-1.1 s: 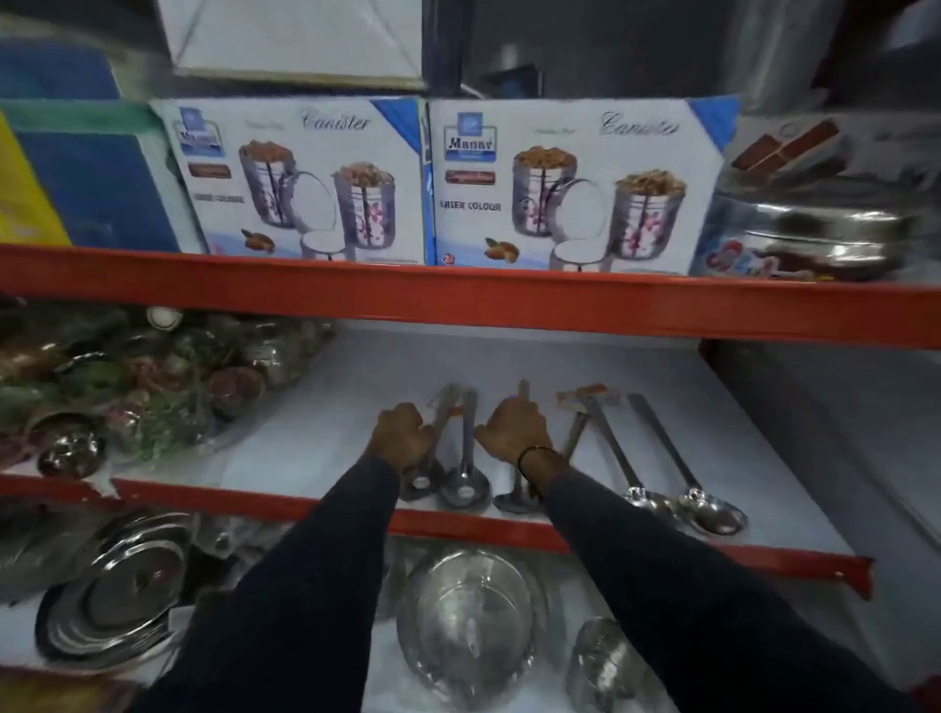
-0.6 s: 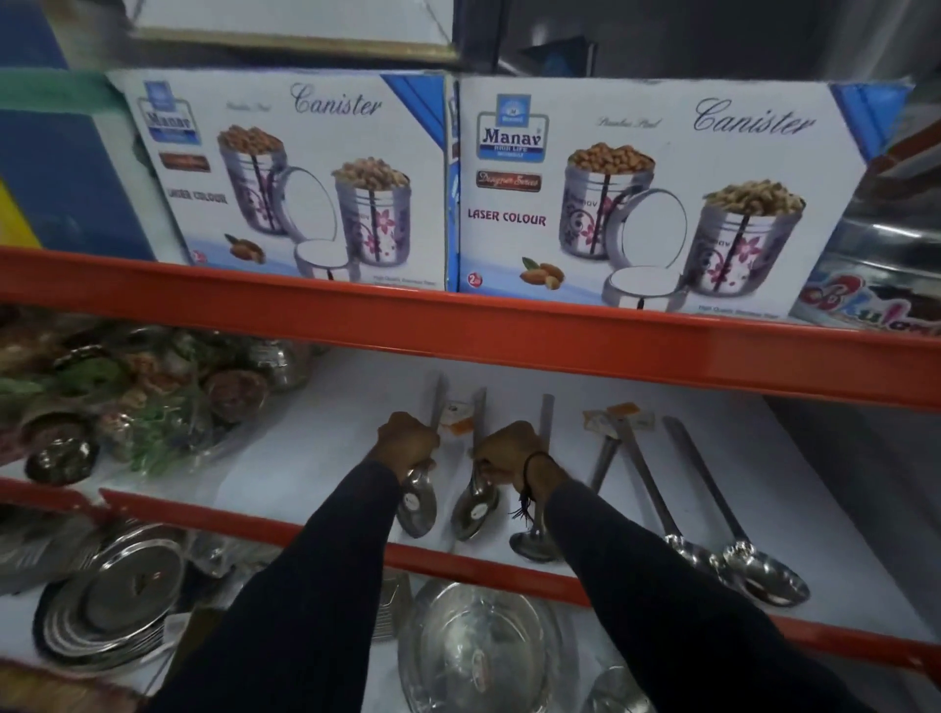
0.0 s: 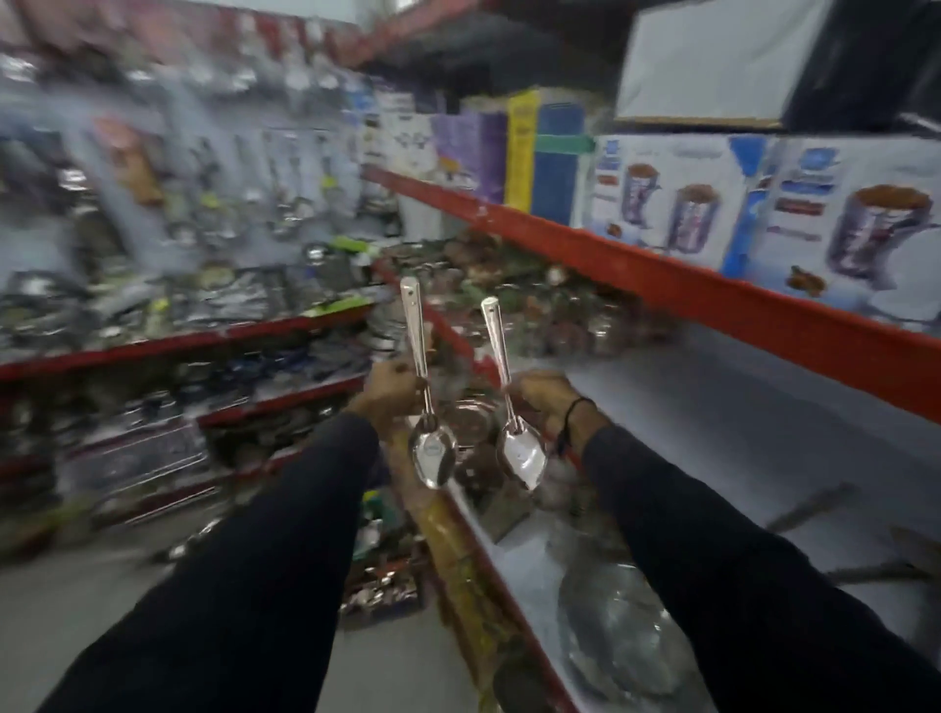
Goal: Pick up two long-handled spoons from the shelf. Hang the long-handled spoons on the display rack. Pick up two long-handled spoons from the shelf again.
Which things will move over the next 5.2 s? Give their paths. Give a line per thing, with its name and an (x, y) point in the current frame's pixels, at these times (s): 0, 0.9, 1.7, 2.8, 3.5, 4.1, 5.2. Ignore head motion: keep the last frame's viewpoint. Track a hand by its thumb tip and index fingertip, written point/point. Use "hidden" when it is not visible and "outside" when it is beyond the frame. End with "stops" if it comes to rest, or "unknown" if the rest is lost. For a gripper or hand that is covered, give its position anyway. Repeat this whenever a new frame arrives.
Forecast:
long steel serving spoon: (509, 395) outside hidden hidden hidden hidden hidden
right hand: (502, 399)/(503, 391) outside unknown

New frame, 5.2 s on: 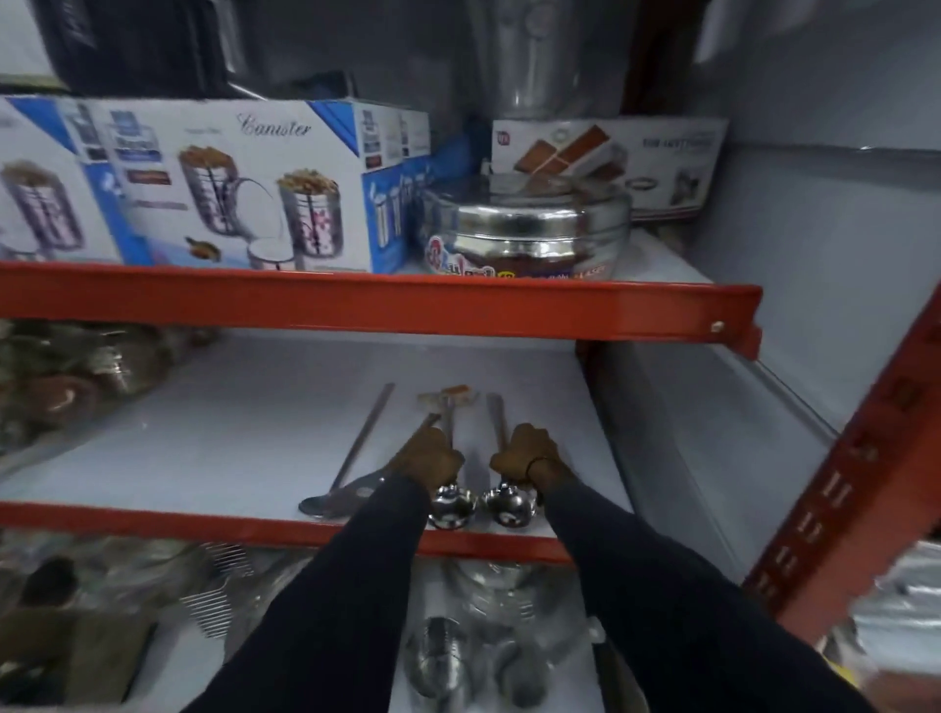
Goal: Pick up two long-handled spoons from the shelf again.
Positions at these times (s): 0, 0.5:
long steel ladle: (450, 463) (348, 425)
long steel ladle: (504, 462) (409, 423)
left hand: (456, 456)/(442, 448) (347, 432)/(342, 430)
right hand: (492, 460)/(512, 449) (404, 431)/(405, 433)

